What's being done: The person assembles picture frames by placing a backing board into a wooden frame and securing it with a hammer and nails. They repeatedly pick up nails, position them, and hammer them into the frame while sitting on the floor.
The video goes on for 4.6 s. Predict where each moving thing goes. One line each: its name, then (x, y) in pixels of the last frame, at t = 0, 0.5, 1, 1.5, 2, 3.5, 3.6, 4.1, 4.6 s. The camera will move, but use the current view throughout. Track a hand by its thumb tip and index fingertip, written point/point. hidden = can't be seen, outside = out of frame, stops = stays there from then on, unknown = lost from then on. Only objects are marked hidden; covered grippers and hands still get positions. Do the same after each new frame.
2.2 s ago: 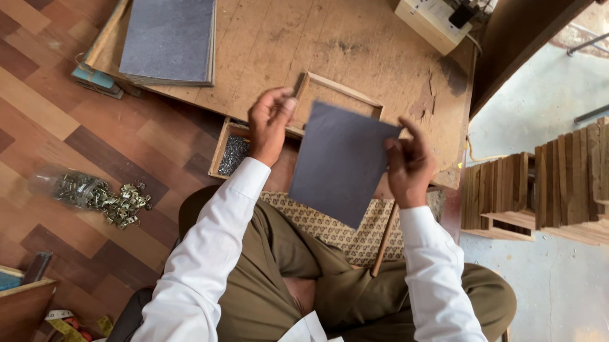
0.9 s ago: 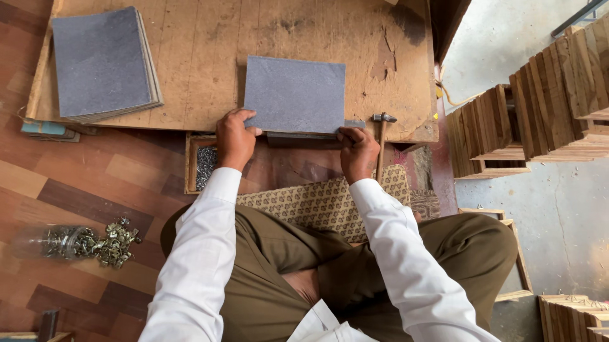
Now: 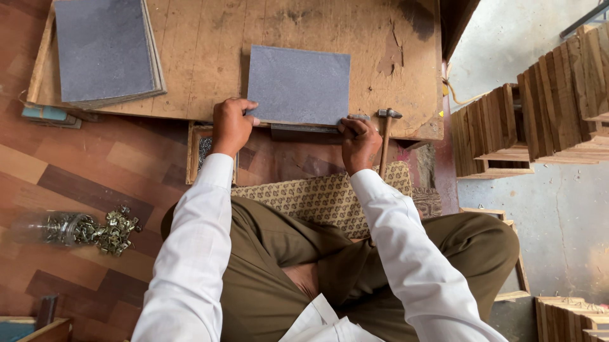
left hand: (255, 118)/(256, 102) (253, 123)/(256, 112) (244, 129)/(239, 114) (212, 169)/(220, 168) (220, 165)/(221, 165) (223, 160)/(223, 162) (218, 156)/(223, 157) (333, 109)/(335, 110) (336, 121)/(336, 121)
right hand: (341, 124)/(343, 118) (343, 127)/(344, 122) (341, 124)/(340, 122) (336, 133)/(337, 122) (337, 135)/(338, 119) (339, 135)/(343, 116) (339, 135)/(342, 116) (345, 139)/(345, 115) (367, 185)/(388, 167)

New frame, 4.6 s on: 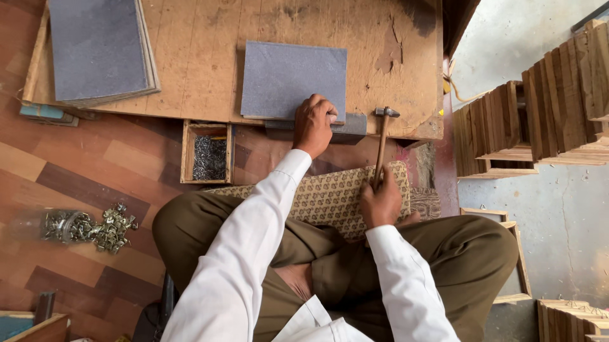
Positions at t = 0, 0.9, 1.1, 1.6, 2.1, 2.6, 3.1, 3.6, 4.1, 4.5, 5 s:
wooden-handled hammer: (382, 149) (363, 154) (385, 138) (357, 154) (388, 145) (361, 150) (338, 149) (334, 151) (335, 152) (333, 147) (332, 145)
left hand: (331, 116)/(331, 116) (332, 117)/(333, 118) (322, 115)/(324, 114) (322, 115)/(324, 116) (323, 115)/(325, 115) (261, 114)/(264, 107) (263, 116)/(266, 113) (237, 131)/(235, 130) (207, 174)/(216, 174) (214, 160)/(212, 158) (209, 150)/(216, 147)
right hand: (362, 183)/(383, 164) (373, 202)/(381, 191) (383, 204)/(392, 190) (378, 200)/(381, 188) (384, 201)/(390, 188) (371, 194)/(377, 186) (353, 190)/(358, 180) (349, 193)/(354, 185) (351, 195)/(356, 186) (347, 190)/(352, 182) (345, 186)/(349, 179)

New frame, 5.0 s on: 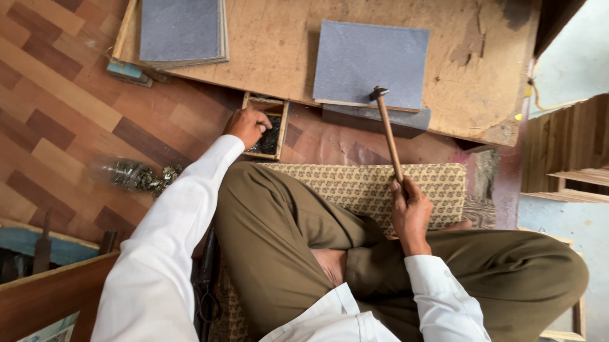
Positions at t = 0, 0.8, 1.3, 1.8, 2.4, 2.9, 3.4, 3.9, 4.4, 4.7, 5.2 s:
blue-grey backing board: (371, 65) (371, 65) (371, 65) (371, 65) (371, 65) (371, 65) (371, 65) (371, 65) (390, 75) (414, 113) (392, 90)
wooden picture frame: (371, 67) (371, 67) (371, 67) (371, 67) (371, 67) (371, 67) (371, 67) (371, 67) (390, 79) hidden hidden
wooden-handled hammer: (389, 138) (392, 135) (390, 137) (365, 130) (375, 122) (369, 130) (394, 122) (371, 126) (381, 256) stops
left hand: (263, 126)/(270, 125) (325, 93)/(328, 90) (336, 96)/(337, 94) (339, 95)/(339, 93) (330, 98)/(338, 88) (335, 102)/(336, 90) (336, 101)/(336, 88) (340, 98)/(337, 83) (340, 110)/(343, 95) (373, 162)/(373, 167) (326, 88)/(314, 76)
right hand: (395, 183)/(400, 177) (398, 182)/(405, 175) (398, 185)/(404, 177) (386, 177)/(391, 165) (389, 176)/(396, 165) (391, 178)/(393, 169) (400, 173)/(405, 162) (394, 168)/(400, 159) (400, 252)/(402, 239) (392, 161)/(391, 157) (467, 113)/(473, 101)

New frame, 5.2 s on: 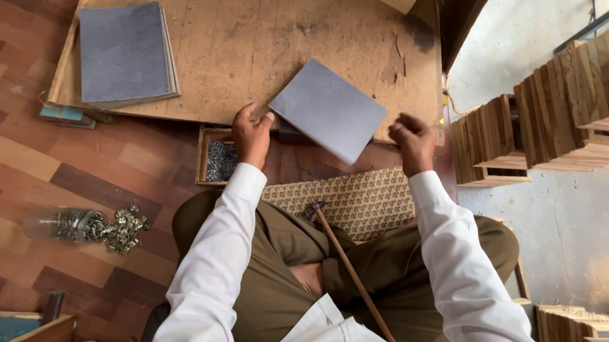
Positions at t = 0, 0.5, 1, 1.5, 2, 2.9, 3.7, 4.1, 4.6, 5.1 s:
blue-grey backing board: (328, 110) (332, 98) (318, 94) stops
wooden-handled hammer: (346, 263) (346, 263) (346, 263) (346, 263) (346, 263) (346, 263) (346, 263) (346, 263) (346, 263) (366, 223)
left hand: (270, 115)/(257, 106) (288, 111)/(282, 109) (277, 115)/(274, 117) (252, 130)/(245, 133) (220, 167)/(225, 165) (221, 150)/(226, 152) (226, 142)/(229, 141) (337, 120)/(341, 121) (342, 125)/(343, 125) (342, 124)/(343, 125)
right hand: (395, 124)/(399, 113) (375, 136)/(380, 129) (364, 124)/(367, 117) (357, 123)/(363, 116) (359, 125)/(362, 119) (353, 122)/(359, 121) (355, 123)/(360, 122) (355, 124)/(361, 123) (354, 179)/(354, 179) (359, 247)/(366, 228)

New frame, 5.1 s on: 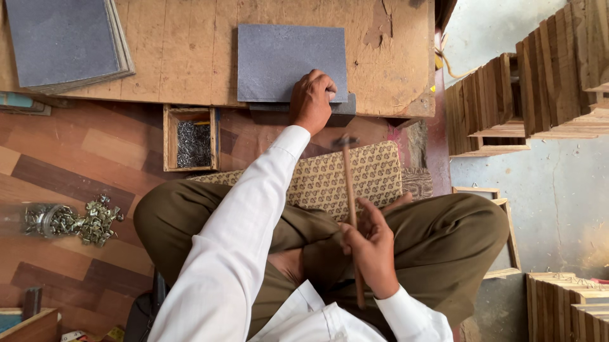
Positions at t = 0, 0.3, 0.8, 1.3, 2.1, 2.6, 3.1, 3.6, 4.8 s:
wooden-handled hammer: (351, 202) (375, 151) (357, 134) (376, 123) (362, 129) (369, 124) (331, 125) (314, 126) (322, 124)
left hand: (328, 92)/(330, 93) (332, 95)/(333, 95) (333, 92)/(334, 95) (330, 94)/(333, 93) (328, 91)/(330, 93) (327, 85)/(330, 87) (257, 99)/(261, 94) (223, 108)/(218, 110) (241, 99)/(240, 101)
right hand: (347, 225)/(355, 205) (366, 203)/(365, 192) (367, 179)/(373, 167) (375, 178)/(379, 166) (372, 174)/(376, 163) (378, 171)/(383, 161) (346, 166)/(350, 158) (332, 165)/(336, 155) (334, 164)/(337, 154)

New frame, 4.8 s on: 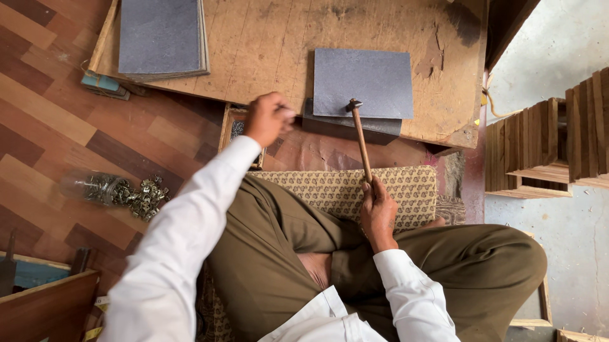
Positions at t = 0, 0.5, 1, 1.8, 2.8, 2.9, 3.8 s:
wooden-handled hammer: (363, 144) (359, 145) (359, 148) (366, 139) (369, 135) (380, 139) (426, 143)
left hand: (290, 112)/(289, 114) (315, 100)/(319, 97) (323, 114)/(324, 113) (330, 115)/(331, 114) (318, 114)/(323, 97) (319, 112)/(324, 96) (328, 97)/(323, 93)
right hand: (367, 184)/(371, 175) (365, 186)/(370, 177) (365, 190)/(370, 181) (373, 190)/(377, 176) (377, 185)/(379, 174) (379, 186)/(383, 173) (419, 178)/(408, 177)

